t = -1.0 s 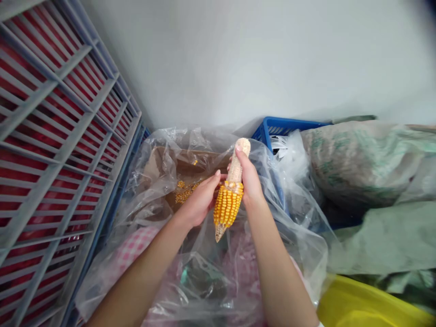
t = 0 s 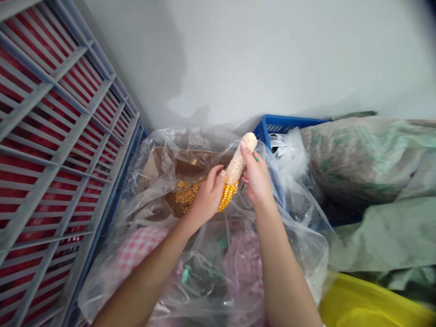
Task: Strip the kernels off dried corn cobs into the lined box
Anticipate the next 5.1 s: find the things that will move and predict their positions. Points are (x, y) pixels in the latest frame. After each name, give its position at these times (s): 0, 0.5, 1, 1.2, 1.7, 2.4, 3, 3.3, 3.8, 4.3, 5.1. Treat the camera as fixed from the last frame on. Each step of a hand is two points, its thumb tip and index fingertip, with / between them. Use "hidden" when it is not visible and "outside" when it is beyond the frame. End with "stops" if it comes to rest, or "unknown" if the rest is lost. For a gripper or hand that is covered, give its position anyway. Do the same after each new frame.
partly shelled corn cob: (234, 174) (232, 178) (230, 178) (233, 177) (237, 172) (234, 183) stops
left hand: (224, 172)/(226, 168) (219, 168)/(224, 169) (224, 176)/(229, 174) (230, 174)/(234, 172) (229, 178)/(233, 184) (228, 174)/(239, 183) (238, 178)/(246, 180) (232, 174)/(243, 177) (235, 181)/(239, 182) (239, 186)/(242, 181) (237, 182)/(242, 183)

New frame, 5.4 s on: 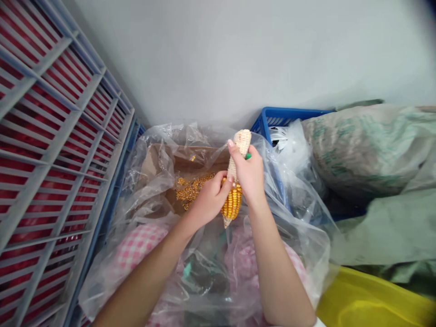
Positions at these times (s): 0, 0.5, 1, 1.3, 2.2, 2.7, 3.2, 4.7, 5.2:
small green-handled tool: (248, 155) (252, 155) (254, 154) (252, 153) (256, 154) (261, 153) (253, 155) hidden hidden
left hand: (234, 179)/(238, 178) (234, 177)/(238, 182) (243, 184)/(243, 181) (232, 173)/(241, 177) (240, 181)/(236, 167) (237, 182)/(243, 181) (232, 176)/(239, 179) (235, 181)/(244, 179) (233, 179)/(240, 180)
right hand: (232, 144)/(233, 150) (234, 145)/(232, 150) (235, 141)/(238, 148) (234, 141)/(238, 149) (238, 139)/(244, 147) (247, 135)/(244, 139) (235, 140)/(237, 147) (252, 135)/(244, 136) (242, 139)/(239, 141)

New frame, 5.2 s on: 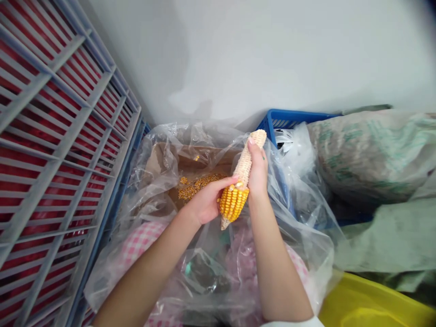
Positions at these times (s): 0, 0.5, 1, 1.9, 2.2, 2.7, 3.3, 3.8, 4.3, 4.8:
partly shelled corn cob: (241, 179) (251, 168) (265, 160) (267, 170) (255, 172) (227, 154) (207, 155) (208, 161) stops
small green-handled tool: hidden (274, 160) (294, 157) hidden hidden (270, 161) hidden hidden (260, 178) (258, 179)
left hand: (239, 179)/(246, 181) (226, 164)/(223, 160) (220, 168)/(221, 172) (237, 164)/(243, 169) (238, 164)/(248, 180) (232, 158)/(235, 161) (215, 146)/(219, 158) stops
right hand: (250, 140)/(246, 141) (263, 139)/(267, 140) (280, 141)/(283, 141) (288, 144)/(277, 142) (274, 143)/(262, 140) (277, 135)/(264, 145) (315, 147)/(277, 186) (279, 150)/(257, 189) (282, 146)/(261, 184) (276, 150)/(259, 186)

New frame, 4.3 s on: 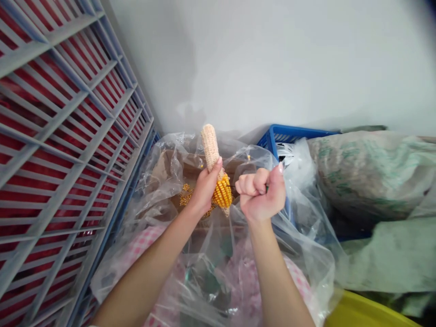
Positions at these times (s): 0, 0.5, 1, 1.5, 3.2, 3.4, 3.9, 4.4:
partly shelled corn cob: (216, 169) (218, 169) (214, 177) (210, 162) (214, 173) (210, 167) (212, 164) (217, 166)
small green-handled tool: (264, 189) (262, 190) (240, 196) (224, 200) (239, 185) (235, 192) (248, 195) (250, 196)
left hand: (223, 157)/(225, 170) (224, 157)/(225, 171) (220, 162)/(221, 177) (220, 157)/(215, 170) (213, 161)/(222, 167) (206, 156)/(217, 162) (208, 152)/(221, 163) (216, 154)/(222, 162)
right hand: (284, 162)/(265, 195) (279, 165)/(263, 196) (272, 177)/(254, 200) (224, 195)/(225, 206) (239, 179)/(235, 189) (230, 186)/(229, 197) (233, 185)/(232, 197) (235, 187)/(236, 200)

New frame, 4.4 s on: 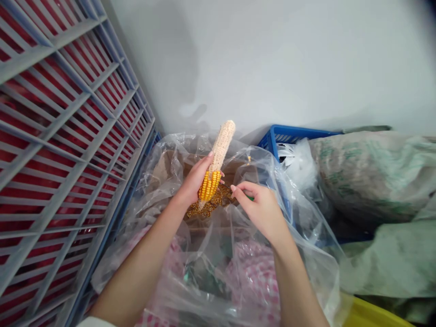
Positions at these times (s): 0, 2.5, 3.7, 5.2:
partly shelled corn cob: (215, 166) (214, 177) (213, 179) (221, 182)
small green-handled tool: (248, 196) (235, 195) (227, 194) (232, 185)
left hand: (214, 154)/(221, 162) (214, 164)/(217, 172) (211, 168)/(215, 174) (214, 166)/(226, 171)
right hand: (233, 187)/(234, 200) (230, 191)/(228, 200) (226, 191)/(224, 199) (221, 179)/(225, 191)

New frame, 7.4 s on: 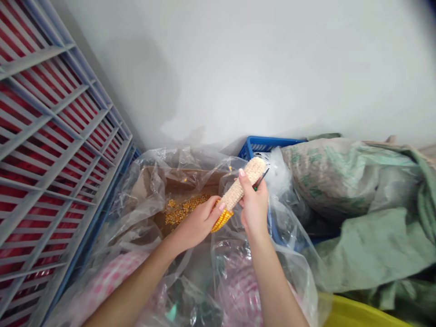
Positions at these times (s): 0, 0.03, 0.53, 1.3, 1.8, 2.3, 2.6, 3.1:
partly shelled corn cob: (233, 196) (234, 195) (230, 200) (232, 196) (232, 197) (234, 195) (230, 195) (219, 198)
small green-handled tool: (259, 183) (259, 182) (253, 184) (255, 183) (251, 184) (256, 183) (245, 185) hidden
left hand: (225, 205)/(227, 211) (225, 204)/(227, 210) (217, 197)/(224, 205) (222, 206)/(226, 206) (223, 206)/(225, 211) (235, 213)/(232, 208) (226, 203)/(230, 208) (212, 195)/(224, 203)
right hand: (241, 172)/(244, 171) (241, 172)/(244, 171) (239, 173)/(241, 171) (238, 174)/(243, 171) (236, 176)/(240, 172) (243, 174)/(244, 171) (230, 177)/(231, 175) (236, 170)/(226, 176)

